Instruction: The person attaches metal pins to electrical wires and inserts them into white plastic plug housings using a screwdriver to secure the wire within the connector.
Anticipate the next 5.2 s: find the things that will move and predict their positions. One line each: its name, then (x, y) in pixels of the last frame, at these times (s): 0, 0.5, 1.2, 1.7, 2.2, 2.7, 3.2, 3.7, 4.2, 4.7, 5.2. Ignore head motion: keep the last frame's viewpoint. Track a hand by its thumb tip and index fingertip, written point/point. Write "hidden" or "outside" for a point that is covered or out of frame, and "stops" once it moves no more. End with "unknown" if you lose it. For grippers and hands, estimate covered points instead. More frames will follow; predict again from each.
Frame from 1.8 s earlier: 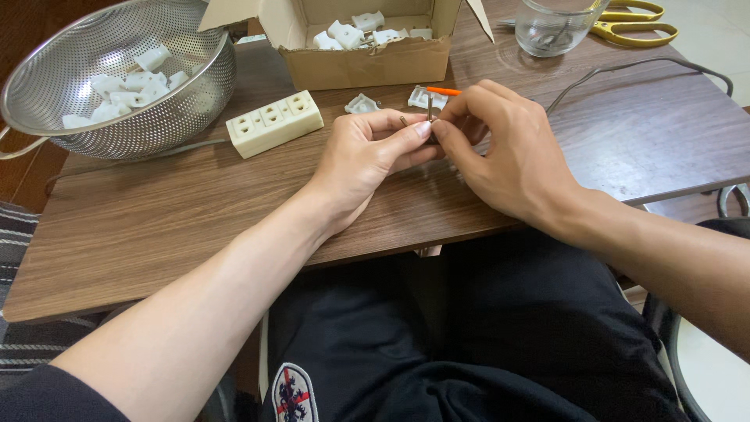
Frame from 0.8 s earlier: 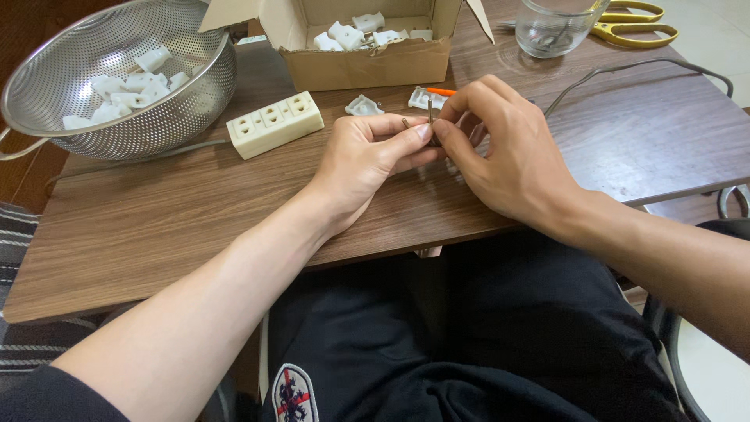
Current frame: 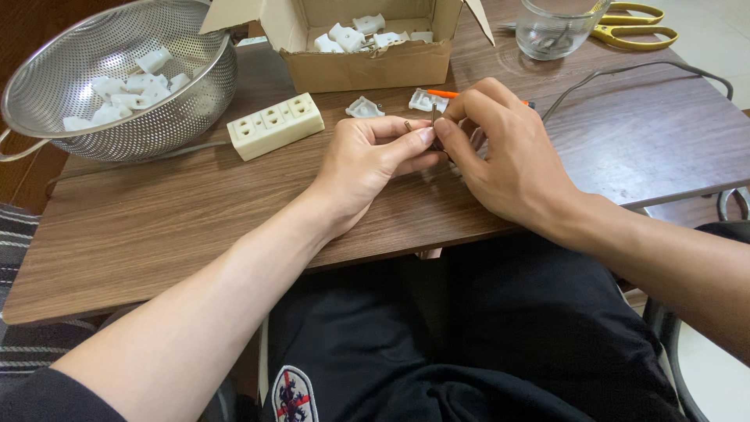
orange screwdriver: (448, 94) (448, 94) (448, 94) (448, 94) (448, 94) (489, 96) (490, 70) (473, 81) (476, 79) (472, 89) (479, 90)
left hand: (434, 133)/(441, 133) (431, 133)/(439, 130) (431, 132)/(441, 128) (432, 133)/(440, 128) (425, 119)/(431, 122) (392, 106)/(400, 113) (389, 103)/(399, 112) (385, 100)/(397, 109) (387, 101)/(395, 110) (391, 106)/(397, 115) (395, 109)/(399, 116)
right hand: (442, 122)/(453, 135) (441, 128)/(451, 129) (443, 128)/(448, 134) (443, 121)/(448, 129) (472, 104)/(472, 96) (507, 106)/(511, 95) (514, 74)/(514, 72) (488, 64)/(489, 78) (492, 61)/(492, 78) (479, 77)/(490, 90) (484, 64)/(507, 114)

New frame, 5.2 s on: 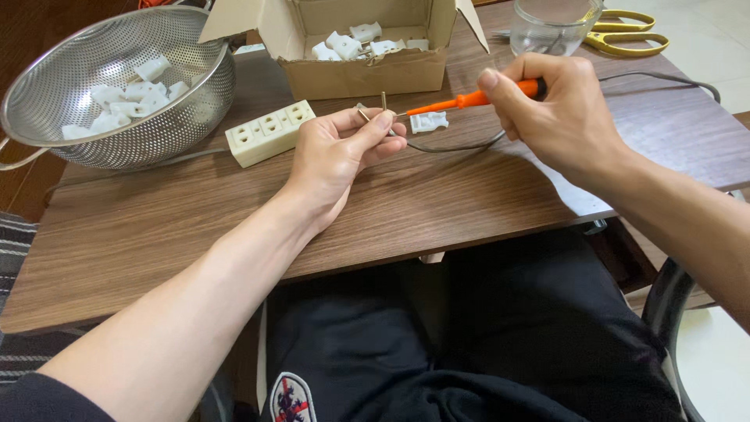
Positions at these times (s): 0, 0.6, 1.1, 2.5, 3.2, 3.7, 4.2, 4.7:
orange screwdriver: (475, 98) (469, 100) (473, 108) (467, 107) (461, 106) (460, 107) (461, 104) (473, 100)
right hand: (480, 72)/(503, 121) (475, 89)/(485, 100) (479, 72)/(506, 136) (469, 91)/(488, 117) (461, 96)/(473, 104) (460, 103)/(467, 111) (462, 97)/(470, 108) (486, 106)/(474, 95)

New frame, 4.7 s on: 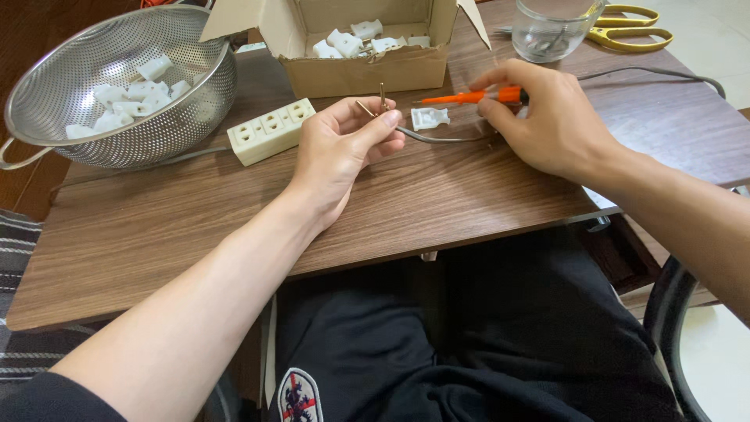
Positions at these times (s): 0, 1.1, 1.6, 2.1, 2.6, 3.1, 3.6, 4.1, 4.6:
grey cable with brass pins: (431, 140) (415, 146) (421, 139) (416, 167) (425, 184) (429, 186) (430, 187) (430, 190) (411, 154)
orange screwdriver: (473, 96) (441, 105) stops
left hand: (398, 116)/(395, 108) (404, 126)/(398, 98) (427, 131)/(419, 116) (418, 124)/(424, 115) (425, 141)/(439, 135) (432, 148)/(441, 148) (434, 144)/(433, 154) (434, 148)/(439, 151) (405, 120)/(407, 120)
right hand: (487, 102)/(475, 91) (428, 146)/(428, 160) (424, 160)/(420, 162) (436, 133)/(433, 133) (432, 133)/(432, 125) (429, 133)/(432, 135) (428, 137)/(427, 134) (430, 136)/(438, 150) (422, 151)/(428, 159)

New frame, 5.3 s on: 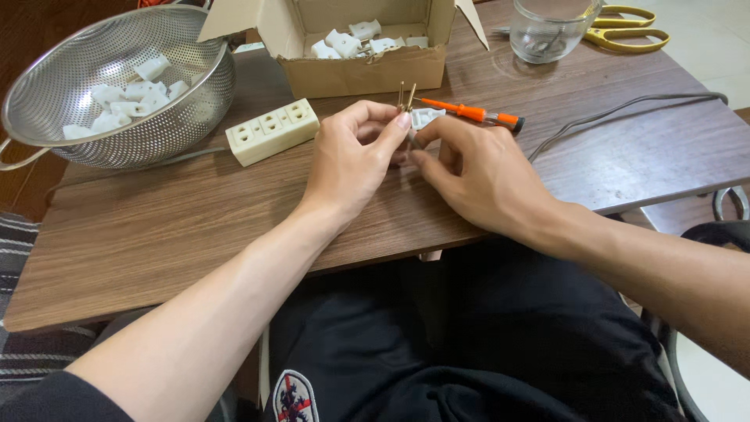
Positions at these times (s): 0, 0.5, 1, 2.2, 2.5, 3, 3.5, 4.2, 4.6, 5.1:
grey cable with brass pins: (411, 141) (461, 78) (425, 120) (433, 107) (432, 107) (431, 109) stops
white plastic plug housing half: (360, 113) (360, 113) (371, 127) (380, 137) (390, 148) (387, 144) (399, 141) stops
left hand: (408, 117)/(407, 114) (395, 145)/(396, 156) (379, 132)/(391, 128) (395, 122)/(396, 104) (404, 139)/(409, 127) (399, 136)/(393, 109) (414, 137)/(409, 119) (403, 135)/(410, 115) stops
right hand: (422, 160)/(416, 150) (469, 97)/(469, 101) (438, 133)/(438, 138) (442, 120)/(440, 118) (442, 121)/(439, 119) (442, 121)/(440, 119) (443, 123)/(438, 122) stops

